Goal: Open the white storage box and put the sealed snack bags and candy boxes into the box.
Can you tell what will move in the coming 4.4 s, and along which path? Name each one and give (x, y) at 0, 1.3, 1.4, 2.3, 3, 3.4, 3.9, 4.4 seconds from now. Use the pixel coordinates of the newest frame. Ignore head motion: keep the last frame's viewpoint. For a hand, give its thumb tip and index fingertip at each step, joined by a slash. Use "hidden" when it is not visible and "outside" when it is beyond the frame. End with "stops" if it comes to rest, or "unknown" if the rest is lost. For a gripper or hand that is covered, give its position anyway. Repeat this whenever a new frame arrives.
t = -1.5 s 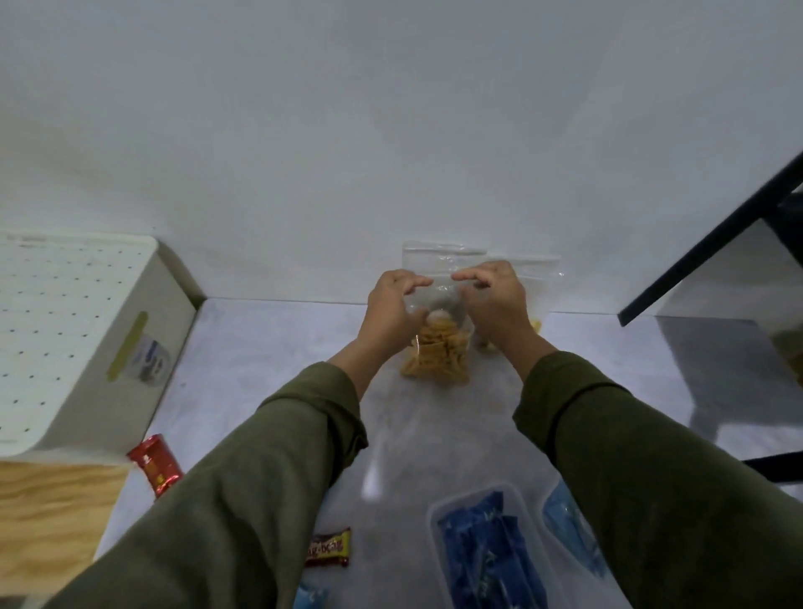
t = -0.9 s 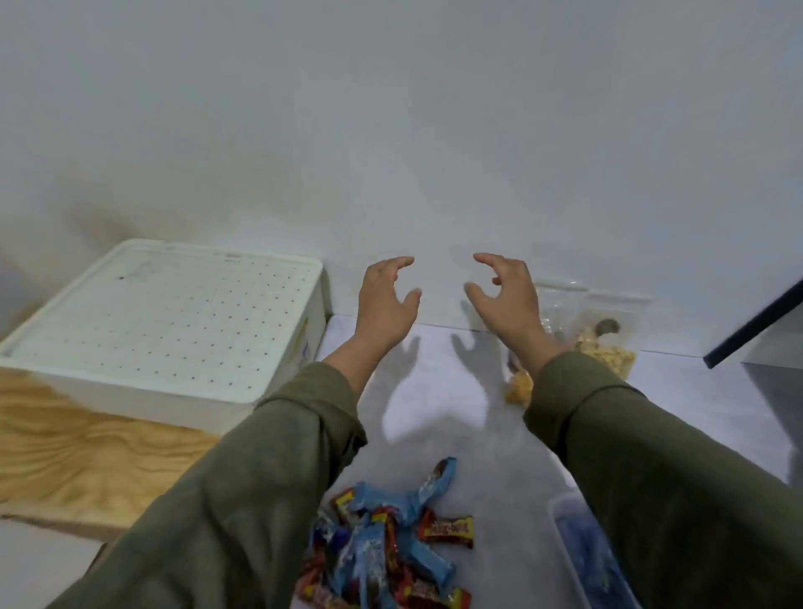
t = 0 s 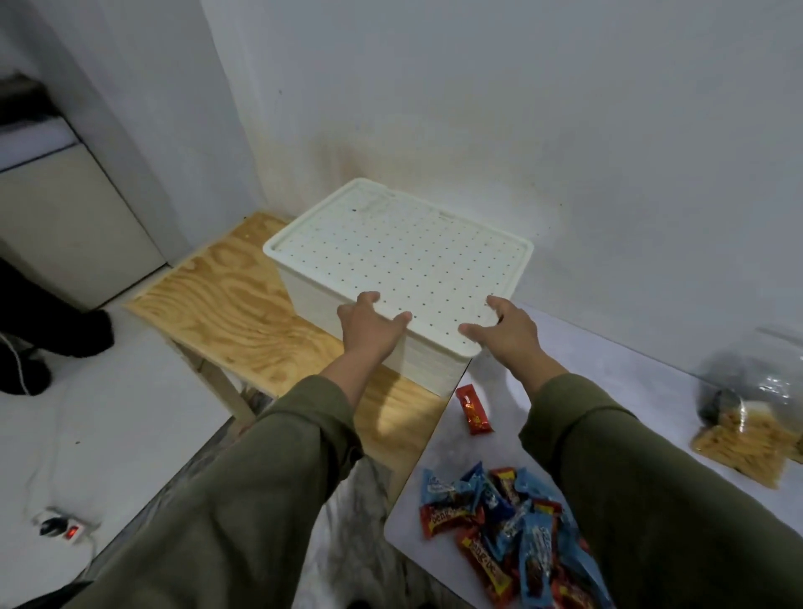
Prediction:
white perforated box lid: (401, 260) (406, 194) (396, 193) (164, 228) (216, 289) (206, 289) stops
left hand: (410, 310)/(378, 292) (367, 242)/(336, 231) (346, 239)/(315, 224) (114, 283)/(63, 261) (194, 330)/(157, 313) (192, 321)/(164, 294) (216, 298)/(219, 255) (465, 387)/(487, 301)
right hand: (460, 326)/(490, 297) (439, 248)/(481, 193) (415, 253)/(469, 198) (166, 300)/(215, 251) (225, 343)/(265, 309) (227, 322)/(259, 290) (238, 326)/(276, 289) (514, 478)/(591, 432)

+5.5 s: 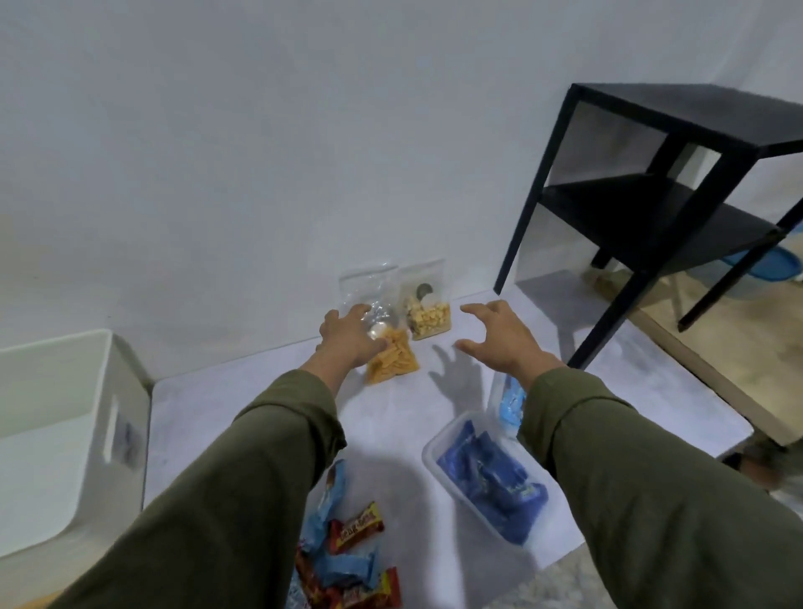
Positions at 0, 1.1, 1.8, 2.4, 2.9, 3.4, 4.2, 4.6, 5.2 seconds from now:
clear bag of orange crackers: (390, 349) (395, 355) (316, 349) (25, 394) outside outside (14, 434) (24, 430) (24, 430)
clear bag of yellow snacks: (428, 314) (429, 321) (390, 323) (149, 338) (16, 370) (64, 413) (87, 412) (96, 416) (96, 416)
left hand: (388, 339)/(365, 303) (388, 325)/(379, 302) (286, 331)/(305, 293) outside outside outside outside outside (285, 353)/(282, 326)
right hand: (456, 339)/(462, 303) (439, 299)/(428, 290) (408, 293)/(389, 280) (132, 293)/(92, 267) outside (17, 383)/outside (32, 355)/(16, 350) (18, 318)/(42, 280) (349, 333)/(354, 297)

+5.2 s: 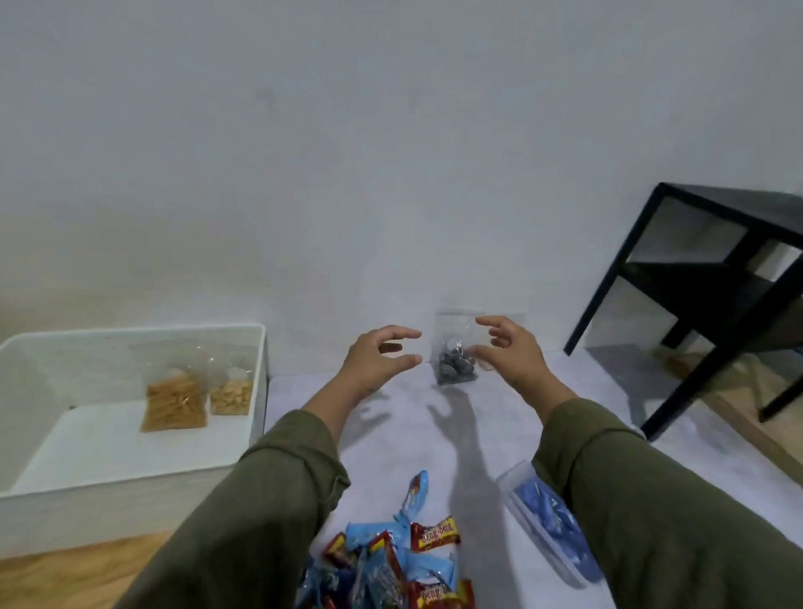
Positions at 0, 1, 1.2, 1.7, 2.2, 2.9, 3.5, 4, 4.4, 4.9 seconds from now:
clear bag of dark cookies: (455, 359) (455, 359) (461, 356) (462, 361) (455, 359) (339, 348) (166, 360) (131, 415) (166, 429) (179, 424)
clear bag of pink and yellow sweets: (489, 358) (489, 358) (497, 349) (492, 358) (497, 362) (414, 339) (251, 355) (192, 403) (215, 413) (223, 411)
left hand: (422, 355)/(421, 335) (472, 348)/(464, 335) (467, 349)/(458, 337) (467, 348)/(466, 335) (453, 334)/(464, 316) (333, 306)/(345, 291) (137, 314)/(141, 298) (103, 372)/(111, 360) (141, 389)/(150, 379) (153, 379)/(165, 366)
right hand: (467, 350)/(473, 323) (517, 343)/(513, 331) (510, 341)/(505, 330) (502, 344)/(497, 332) (506, 331)/(498, 321) (414, 295)/(404, 281) (241, 308)/(232, 292) (185, 368)/(171, 356) (208, 376)/(197, 370) (222, 370)/(199, 363)

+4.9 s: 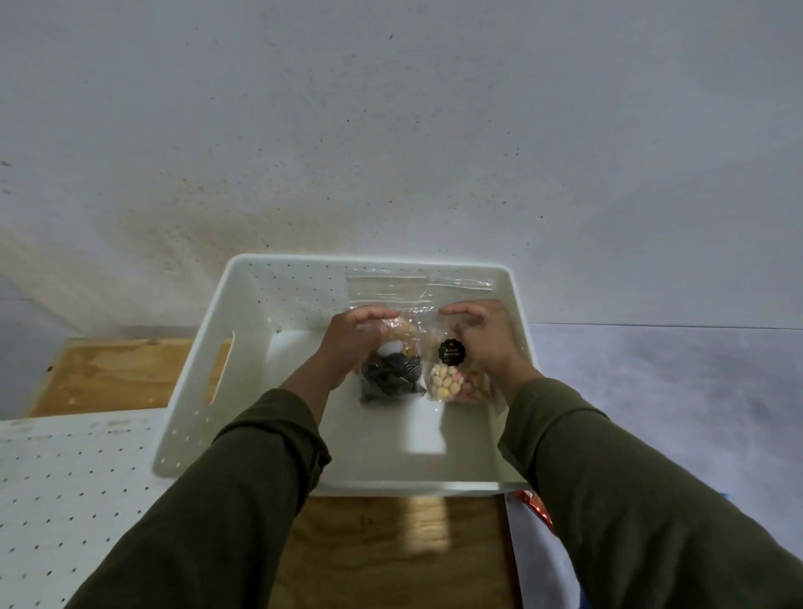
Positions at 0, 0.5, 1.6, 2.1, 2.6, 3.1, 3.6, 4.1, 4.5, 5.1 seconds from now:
left hand: (385, 328)/(399, 313) (387, 290)/(398, 274) outside outside outside outside outside outside outside outside
right hand: (458, 324)/(439, 315) (462, 284)/(463, 260) outside outside outside outside outside outside outside outside

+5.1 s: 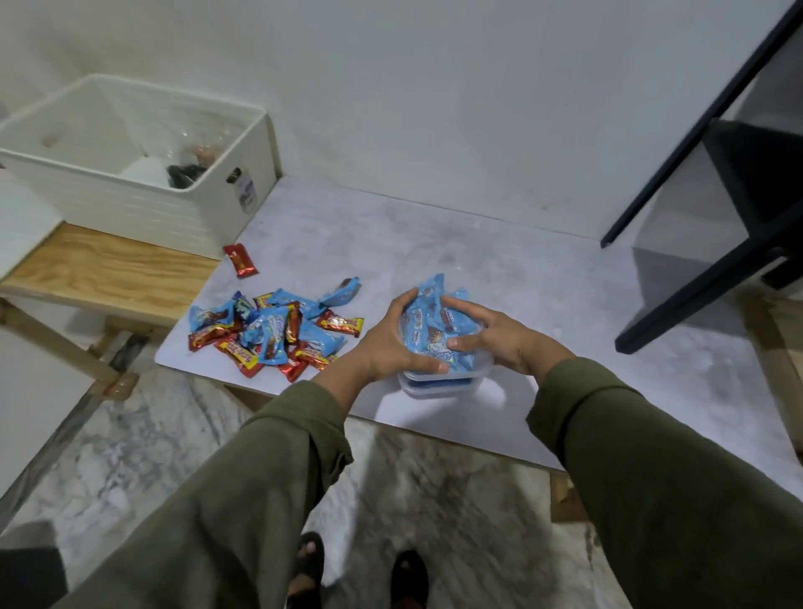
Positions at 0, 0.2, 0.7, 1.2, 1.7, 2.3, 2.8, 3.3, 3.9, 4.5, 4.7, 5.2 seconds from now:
clear tub of light blue candies: (440, 329) (384, 282) (55, 141) outside (65, 109) (121, 140) (124, 143) stops
clear tub of dark blue candies: (440, 380) (390, 337) (101, 215) (27, 122) (82, 162) (129, 190) (131, 192) (145, 159) stops
bunch of blue and red wrapped candies: (270, 331) (270, 331) (270, 331) (270, 331) (270, 331) (270, 331) (270, 331) (270, 331) (270, 331) (270, 331) (344, 348) (353, 318)
left hand: (446, 368)/(419, 294) (382, 324)/(358, 246) (35, 188)/(25, 86) outside (46, 132)/(66, 88) (104, 163)/(125, 126) (113, 167)/(129, 129) (96, 110)/(97, 61) (167, 199)/(157, 134) (208, 360)/(193, 281) (240, 364)/(217, 281) (262, 330)/(279, 266)
right hand: (447, 346)/(438, 303) (386, 298)/(379, 251) (46, 158)/(52, 95) outside (57, 119)/(74, 91) (109, 151)/(131, 129) (115, 152)/(135, 135) (97, 104)/(122, 79) (204, 193)/(245, 154) (244, 362)/(320, 310) (249, 366)/(316, 308) (272, 336)/(308, 284)

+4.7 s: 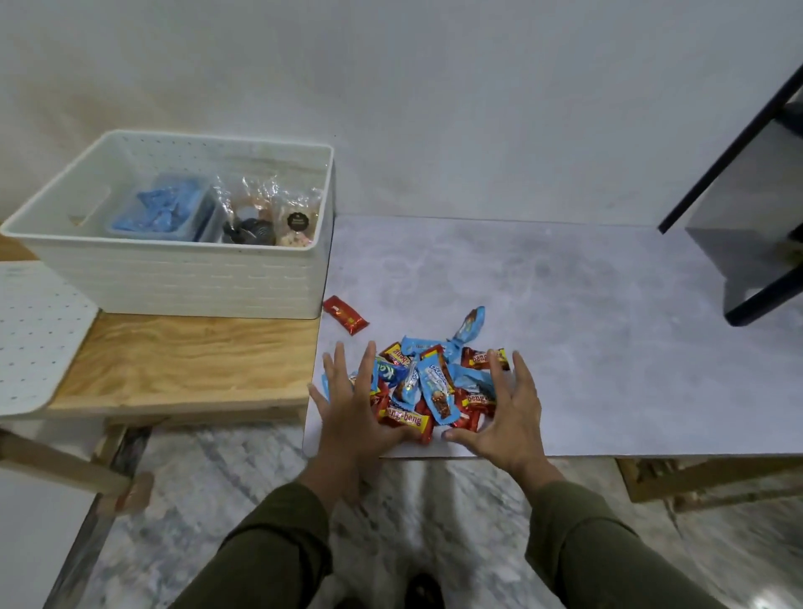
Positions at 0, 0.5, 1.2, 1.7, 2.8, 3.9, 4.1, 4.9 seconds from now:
bunch of blue and red wrapped candies: (427, 383) (422, 350) (429, 359) (437, 336) (265, 203) hidden hidden (281, 245)
red wrapped candy bar: (345, 315) (352, 303) (380, 323) stops
left hand: (428, 431)/(364, 342) (417, 385)/(408, 311) (421, 380)/(413, 356) (432, 352)/(420, 330) (238, 197)/(232, 173) (373, 305)/(362, 235) (406, 365)/(386, 298) (457, 342)/(416, 295)
right hand: (439, 431)/(490, 348) (434, 390)/(446, 324) (443, 378)/(451, 350) (457, 348)/(466, 322) (271, 209)/(267, 179) (407, 314)/(440, 250) (429, 372)/(469, 306) (456, 366)/(487, 315)

